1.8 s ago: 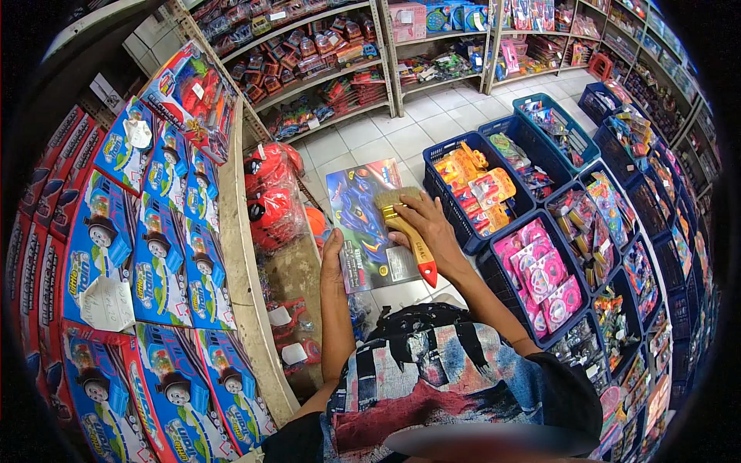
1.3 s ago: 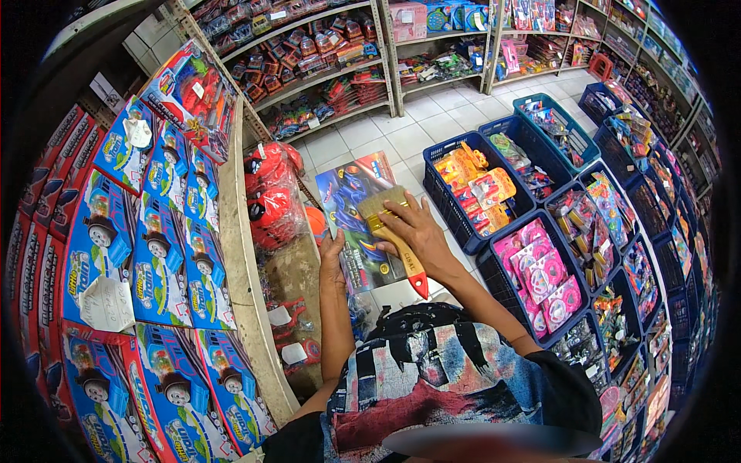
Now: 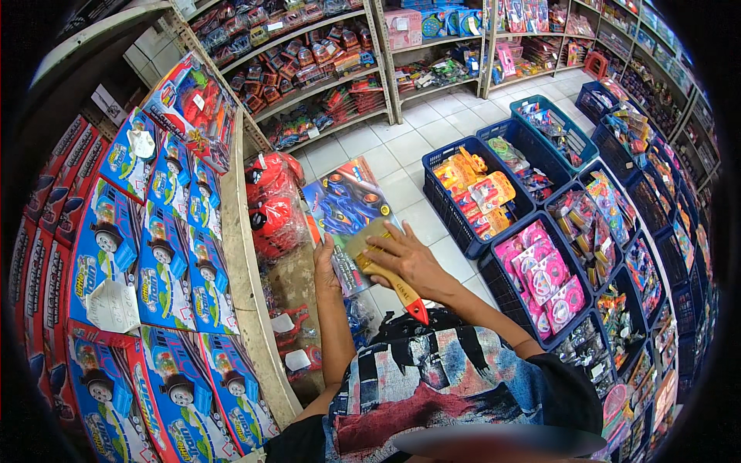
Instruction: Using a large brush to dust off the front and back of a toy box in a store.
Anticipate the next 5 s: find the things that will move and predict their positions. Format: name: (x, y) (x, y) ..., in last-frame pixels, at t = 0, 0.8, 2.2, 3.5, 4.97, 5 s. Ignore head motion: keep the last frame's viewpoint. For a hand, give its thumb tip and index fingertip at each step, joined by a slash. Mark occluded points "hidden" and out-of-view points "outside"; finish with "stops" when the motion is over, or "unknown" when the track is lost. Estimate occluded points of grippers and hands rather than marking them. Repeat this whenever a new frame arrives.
flat toy box with blue car artwork: (355, 226) (367, 231) (373, 234) (375, 235) stops
wide wooden brush with red-tipped handle: hidden (397, 251) (398, 248) (404, 241) stops
left hand: (327, 234)/(339, 230) (336, 235)/(346, 227) (343, 237)/(350, 228) stops

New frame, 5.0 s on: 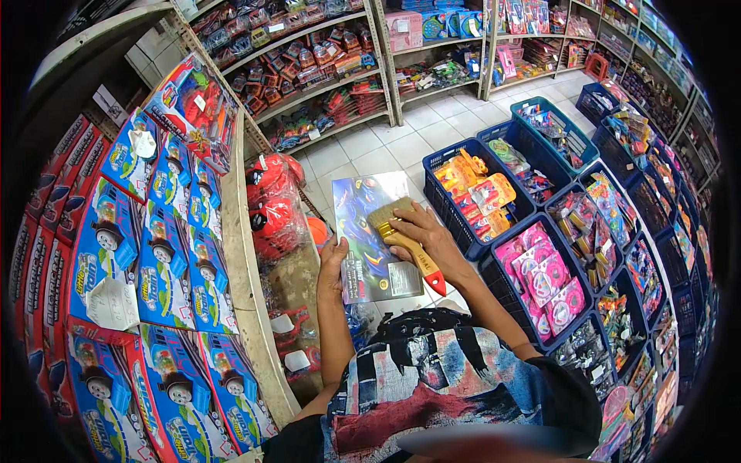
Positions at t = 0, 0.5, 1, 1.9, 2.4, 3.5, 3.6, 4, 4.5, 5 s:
wide wooden brush with red-tipped handle: (406, 241) (409, 241) (409, 241) (399, 243) stops
right hand: (393, 252)/(394, 223) (393, 252)/(395, 223) (395, 251)/(395, 223) (384, 252)/(387, 225) (379, 261)/(376, 234) (383, 259)/(381, 230) (384, 253)/(384, 226) (383, 257)/(381, 229) stops

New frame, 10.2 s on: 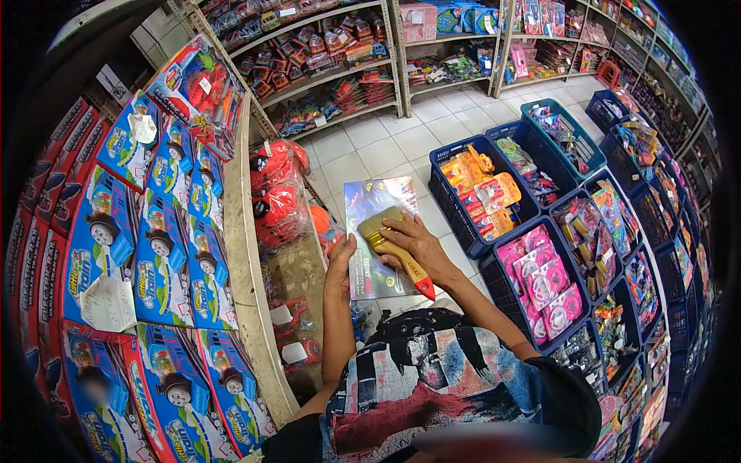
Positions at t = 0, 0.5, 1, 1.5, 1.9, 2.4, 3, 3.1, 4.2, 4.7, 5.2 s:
flat toy box with blue car artwork: (384, 237) (385, 239) (389, 239) (391, 239) (392, 239) (393, 240) (395, 240) (394, 240) (385, 233) (393, 240) (401, 243)
right hand: (384, 260)/(383, 234) (383, 262)/(382, 234) (390, 257)/(392, 228) stops

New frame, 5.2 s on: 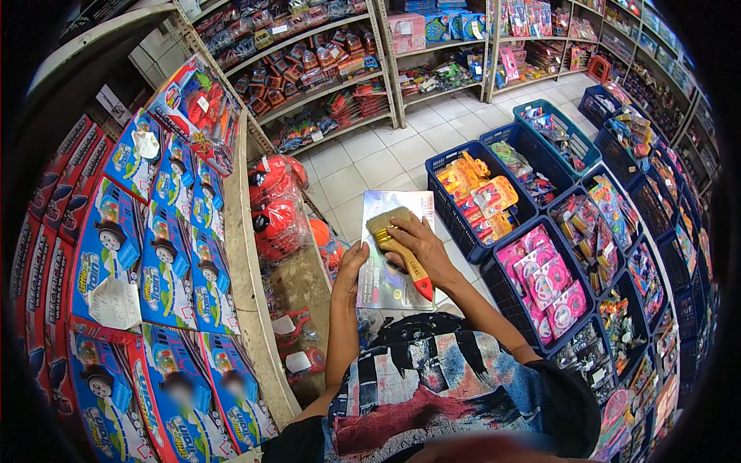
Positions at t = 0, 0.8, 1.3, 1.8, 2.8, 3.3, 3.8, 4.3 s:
right hand: (388, 257)/(389, 230) (388, 259)/(389, 230) (392, 254)/(394, 224) (383, 268)/(381, 239) (390, 258)/(392, 230) (394, 253)/(397, 225) (396, 247)/(402, 222) (389, 261)/(387, 234)

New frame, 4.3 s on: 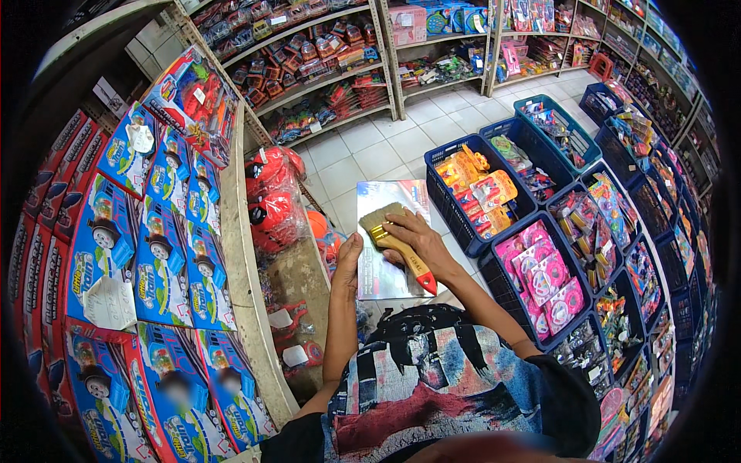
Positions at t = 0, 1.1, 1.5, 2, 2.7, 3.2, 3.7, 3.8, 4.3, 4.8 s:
flat toy box with blue car artwork: (395, 238) (394, 236) (418, 231) (419, 233) (396, 233) (394, 230) (396, 230) (389, 232) (380, 233) (381, 232)
wide wooden brush with red-tipped handle: (398, 244) (412, 246) (433, 232) (440, 234) (436, 253) (437, 254) (439, 260) (445, 270) stops
left hand: (357, 232)/(373, 230) (357, 231)/(372, 231) (381, 231)/(394, 227) (386, 241)/(396, 238) (363, 247)/(372, 238) (360, 243)/(369, 237) (364, 246)/(369, 239) (358, 245)/(362, 239) (347, 249)/(354, 239) (349, 247)/(355, 239)
right hand: (386, 256)/(385, 228) (401, 257)/(400, 227) (422, 244)/(419, 214) (432, 250)/(422, 222) (433, 268)/(415, 243) (433, 266)/(415, 245) (435, 277)/(415, 257) (446, 287)/(425, 272) (446, 282)/(426, 267) (442, 280)/(422, 262)

